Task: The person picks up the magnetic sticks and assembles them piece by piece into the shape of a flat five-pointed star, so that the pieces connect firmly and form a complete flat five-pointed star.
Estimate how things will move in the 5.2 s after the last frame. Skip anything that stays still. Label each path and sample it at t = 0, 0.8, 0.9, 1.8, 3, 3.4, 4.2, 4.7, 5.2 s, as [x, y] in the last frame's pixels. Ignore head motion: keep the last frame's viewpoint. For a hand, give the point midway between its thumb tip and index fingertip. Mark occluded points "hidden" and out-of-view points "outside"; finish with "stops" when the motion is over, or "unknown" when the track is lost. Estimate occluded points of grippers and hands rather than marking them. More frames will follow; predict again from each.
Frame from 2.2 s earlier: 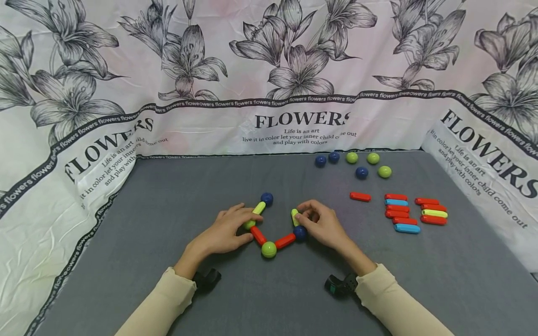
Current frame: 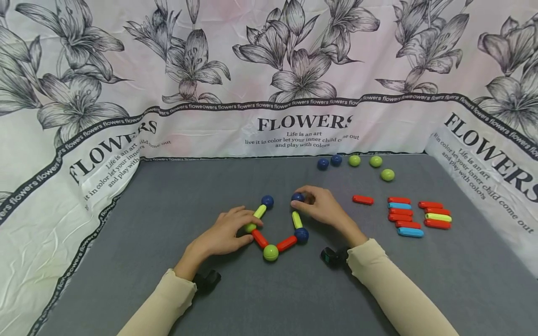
dark blue magnetic ball: [298, 198] [291, 208] [292, 208] [291, 210] stops
red magnetic stick: [362, 200] [362, 200] [362, 200] [362, 200] [362, 200] [362, 200] [353, 190] [322, 191] [293, 200]
right hand: [297, 199] [293, 209] [292, 210] [290, 213] [330, 188] [355, 189] [356, 192] [325, 196] [298, 205]

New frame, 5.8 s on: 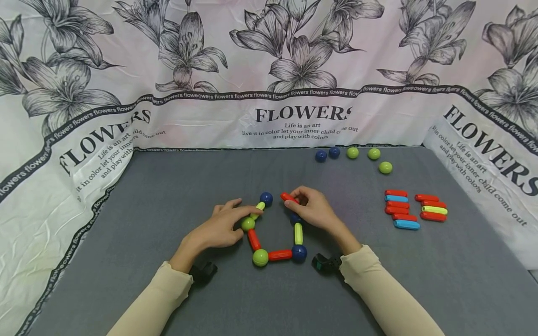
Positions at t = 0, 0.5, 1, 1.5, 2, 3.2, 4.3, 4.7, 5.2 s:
red magnetic stick: [289, 198] [280, 201] [279, 205] [280, 206] [280, 207] [287, 207] stops
left hand: [257, 221] [256, 221] [257, 221] [258, 220] [259, 221] [261, 221] [264, 221] [270, 231] [271, 244]
right hand: [292, 202] [282, 203] [288, 204] [290, 205] [290, 209] [299, 216] stops

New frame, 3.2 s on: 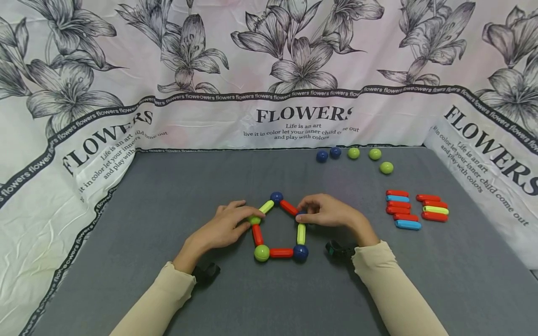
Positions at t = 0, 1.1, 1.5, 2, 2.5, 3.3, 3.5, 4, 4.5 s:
magnetic stick and ball assembly: [281, 253] [281, 253] [281, 253] [282, 253] [279, 253] [277, 251] [276, 249] [274, 246] [273, 245]
dark blue magnetic ball: [303, 214] [299, 213] [299, 213] hidden hidden [296, 215] [294, 213] stops
red magnetic stick: [288, 207] [285, 206] [285, 206] [285, 206] [286, 206] [284, 204] [282, 203] stops
left hand: [262, 221] [265, 221] [271, 231] [272, 244] [271, 243] [269, 248] [268, 245] [267, 242] [267, 240]
right hand: [300, 216] [297, 216] [296, 215] [298, 213] [298, 213] [337, 201] [355, 203] [397, 223] [410, 228]

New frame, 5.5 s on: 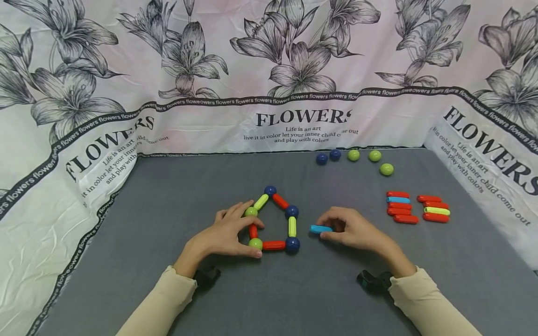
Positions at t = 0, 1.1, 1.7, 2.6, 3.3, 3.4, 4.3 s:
light blue magnetic stick: [321, 229] [307, 238] stops
red magnetic stick: [406, 219] [406, 219] [406, 220] [405, 221] [327, 213] [319, 211] [304, 218]
right hand: [323, 231] [336, 220] [389, 210] [403, 224] [328, 215] [319, 215] [313, 212]

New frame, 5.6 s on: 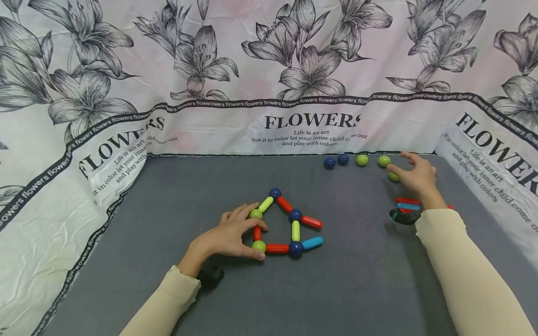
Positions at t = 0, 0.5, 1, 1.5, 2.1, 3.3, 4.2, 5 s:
magnetic stick and ball assembly: [277, 248] [277, 249] [276, 249] [276, 248] [277, 247] [270, 244] [265, 238] [265, 239]
light blue magnetic stick: [313, 243] [313, 243] [313, 243] [313, 243] [313, 243] [306, 243] [300, 245] [301, 243]
green magnetic ball: [394, 175] [396, 174] [387, 175] [347, 198] [327, 228] [324, 239] [318, 243] [320, 242]
right hand: [397, 158] [393, 172] [384, 173] [345, 198] [326, 229] [318, 238] [316, 239] [345, 218]

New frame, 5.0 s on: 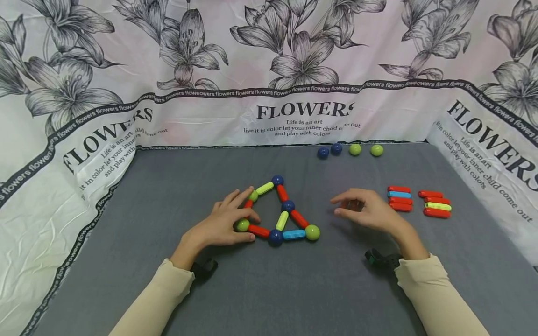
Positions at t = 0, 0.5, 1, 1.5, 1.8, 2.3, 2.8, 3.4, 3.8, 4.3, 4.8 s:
magnetic stick and ball assembly: [259, 231] [259, 231] [256, 230] [250, 231] [246, 228] stops
dark blue magnetic ball: [288, 206] [287, 206] [287, 207] [286, 214] [285, 218] stops
red magnetic stick: [282, 193] [281, 194] [282, 194] [284, 200] [287, 203] stops
light blue magnetic stick: [294, 234] [294, 235] [290, 236] [283, 245] [274, 247] stops
red magnetic stick: [299, 219] [299, 220] [296, 220] [293, 230] [289, 235] stops
green magnetic ball: [313, 232] [312, 233] [309, 235] [301, 248] [293, 254] [289, 255] stops
red magnetic stick: [401, 207] [400, 206] [399, 206] [360, 190] [324, 211] [301, 218] stops
red magnetic stick: [401, 201] [401, 201] [401, 201] [401, 201] [401, 201] [401, 201] [401, 201] [401, 201] [408, 205] [379, 191] [321, 198]
left hand: [262, 229] [260, 231] [255, 229] [249, 228] [248, 225] [247, 221] stops
right hand: [338, 208] [385, 202] [393, 205] [359, 193] [322, 212] [301, 219] [321, 203] [396, 199] [402, 203] [377, 193] [322, 200]

